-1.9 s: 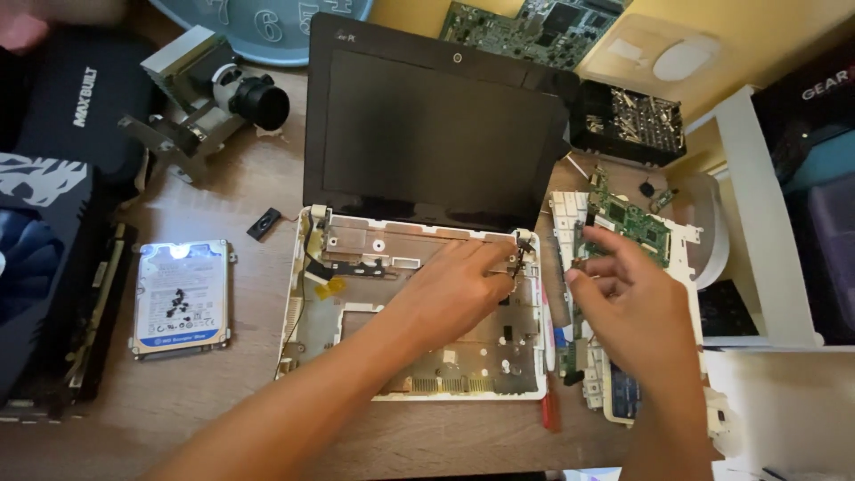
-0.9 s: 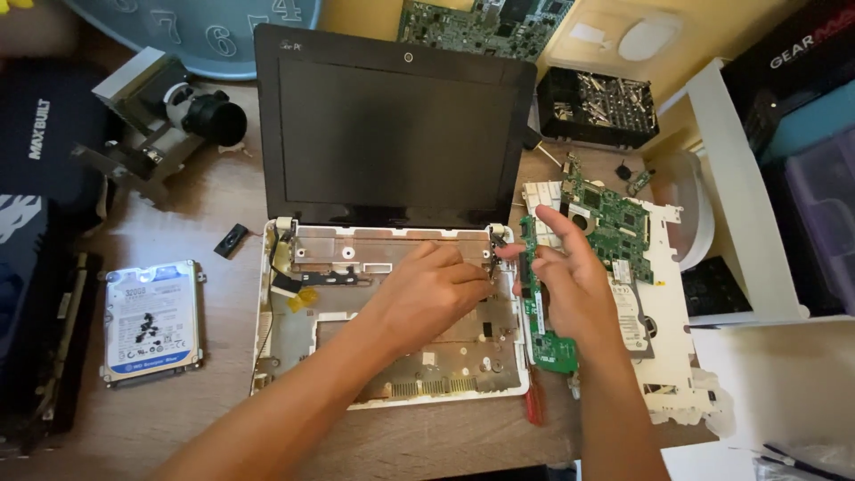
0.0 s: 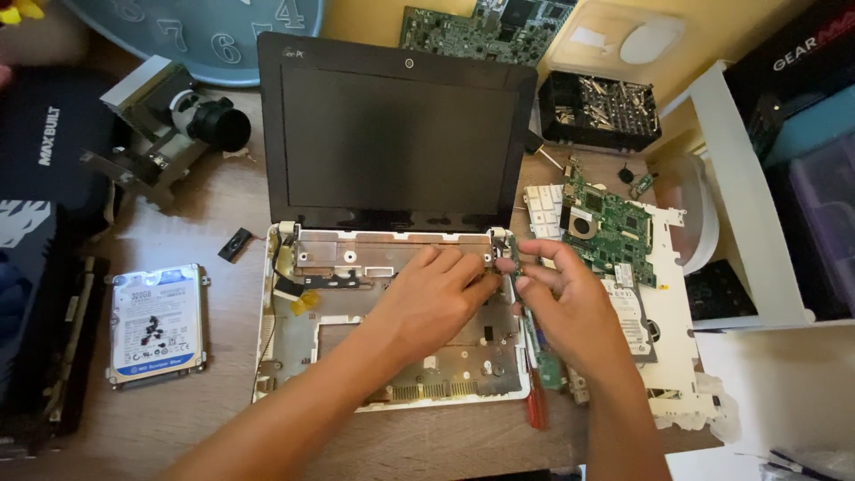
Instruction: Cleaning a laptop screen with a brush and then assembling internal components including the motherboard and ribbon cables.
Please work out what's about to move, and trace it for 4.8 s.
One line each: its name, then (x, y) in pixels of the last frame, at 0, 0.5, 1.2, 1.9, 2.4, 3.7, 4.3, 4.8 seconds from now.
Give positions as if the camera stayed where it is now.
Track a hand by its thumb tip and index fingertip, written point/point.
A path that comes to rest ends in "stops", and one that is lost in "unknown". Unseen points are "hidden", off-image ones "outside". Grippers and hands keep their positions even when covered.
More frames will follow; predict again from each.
narrow green port circuit board: (526, 305) (518, 294) (507, 293) (508, 289) (507, 311) (501, 312) (502, 313) (506, 320)
left hand: (482, 290)/(490, 281) (483, 290)/(491, 281) (481, 290)/(484, 287) (231, 105)/(277, 124) (249, 115)/(279, 145) (248, 117)/(280, 144) stops
right hand: (523, 287)/(519, 242) (519, 271)/(514, 227) (512, 291)/(507, 256) (511, 290)/(508, 265) (509, 291)/(513, 259) (502, 287)/(512, 260) (506, 286)/(505, 259) (502, 277)/(500, 256)

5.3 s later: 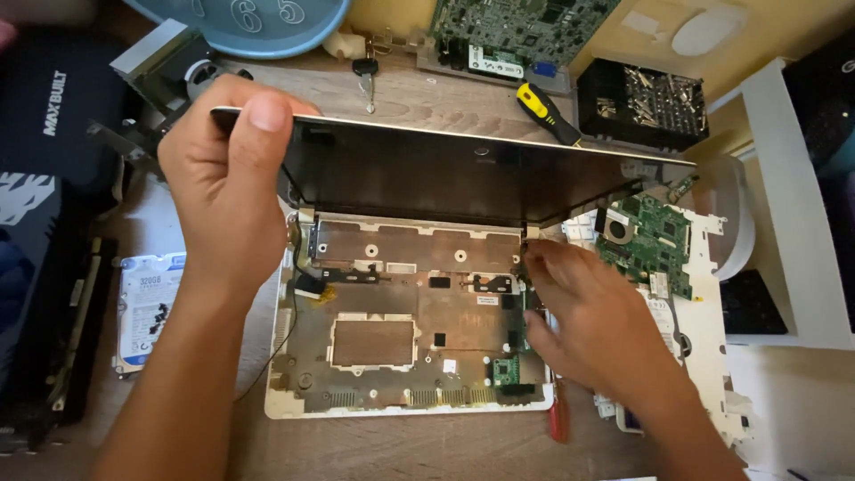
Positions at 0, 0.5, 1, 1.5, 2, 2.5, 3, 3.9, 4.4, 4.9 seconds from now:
small laptop with black screen and open white chassis: (414, 214) (421, 210) (429, 209) (429, 208) (434, 209) (432, 208) (431, 211) (429, 214) (418, 219) (379, 228)
narrow green port circuit board: (521, 321) (530, 320) (533, 318) (533, 314) (532, 322) (553, 316) (536, 319) stops
left hand: (269, 99)/(310, 125) (271, 100)/(304, 123) (263, 101)/(292, 124) (265, 96)/(290, 118) (267, 95)/(290, 118) (277, 96)/(305, 120) (273, 99)/(301, 122) (273, 94)/(302, 125) (283, 96)/(298, 130) (289, 105)/(306, 146)
right hand: (528, 311)/(530, 261) (528, 318)/(528, 268) (520, 328)/(527, 263) (515, 341)/(534, 271) (529, 418)/(534, 369) (553, 413)/(546, 342) (525, 384)/(517, 344) (515, 402)/(512, 344) (527, 378)/(530, 337) (335, 321)/(308, 312)

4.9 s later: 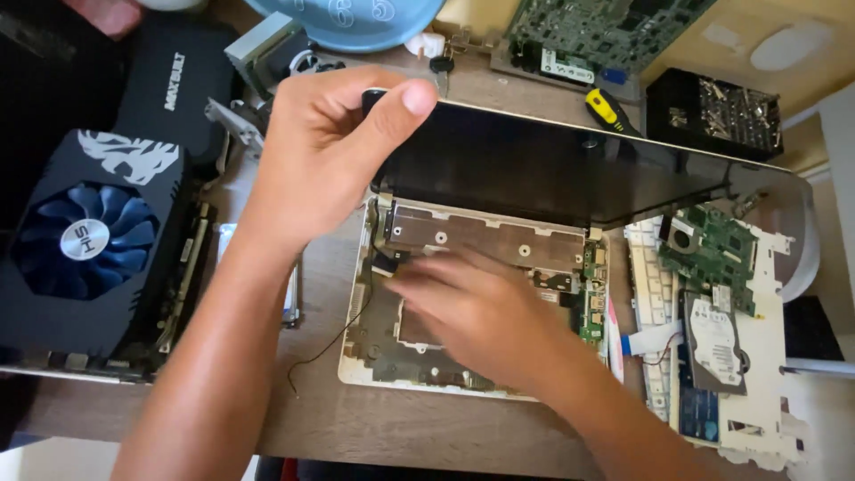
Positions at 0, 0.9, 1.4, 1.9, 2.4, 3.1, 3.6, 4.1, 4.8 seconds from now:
small laptop with black screen and open white chassis: (484, 211) (503, 206) (511, 206) (513, 204) (488, 210) (500, 199) (498, 200) (503, 200) (510, 206)
left hand: (426, 95)/(422, 133) (427, 97)/(387, 148) (429, 98)/(438, 120) (429, 98)/(442, 114) (423, 105)/(427, 134) (412, 104)/(427, 114) stops
right hand: (416, 298)/(393, 287) (282, 252)/(278, 267) (283, 282)/(295, 296) (292, 272)/(307, 286) (599, 265)/(584, 263) (592, 256)/(586, 248) (606, 253)/(590, 240) (605, 268)/(590, 253) (638, 402)/(645, 375)

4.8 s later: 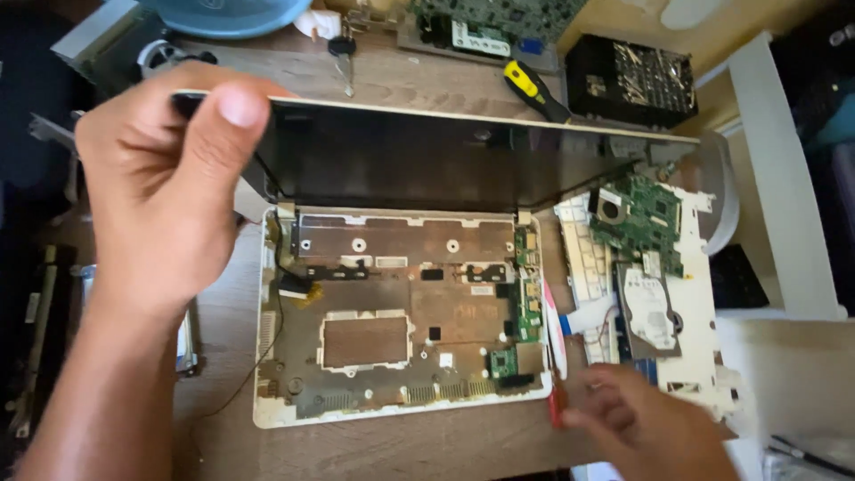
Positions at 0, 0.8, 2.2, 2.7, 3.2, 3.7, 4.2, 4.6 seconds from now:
small laptop with black screen and open white chassis: (406, 208) (402, 227) (388, 223) stops
long red-handled screwdriver: (556, 382) (758, 332) (670, 263) (670, 292) (671, 287) (670, 292) (641, 309) (636, 300)
left hand: (250, 94)/(280, 106) (244, 88)/(260, 131) (240, 88)/(257, 139) (241, 89)/(259, 133) (244, 90)/(266, 129) stops
right hand: (582, 385)/(587, 354) outside (756, 279)/(741, 243) (751, 338)/(736, 289) (750, 325)/(736, 277) (746, 335)/(729, 289) (712, 355)/(678, 321) (708, 350)/(676, 308)

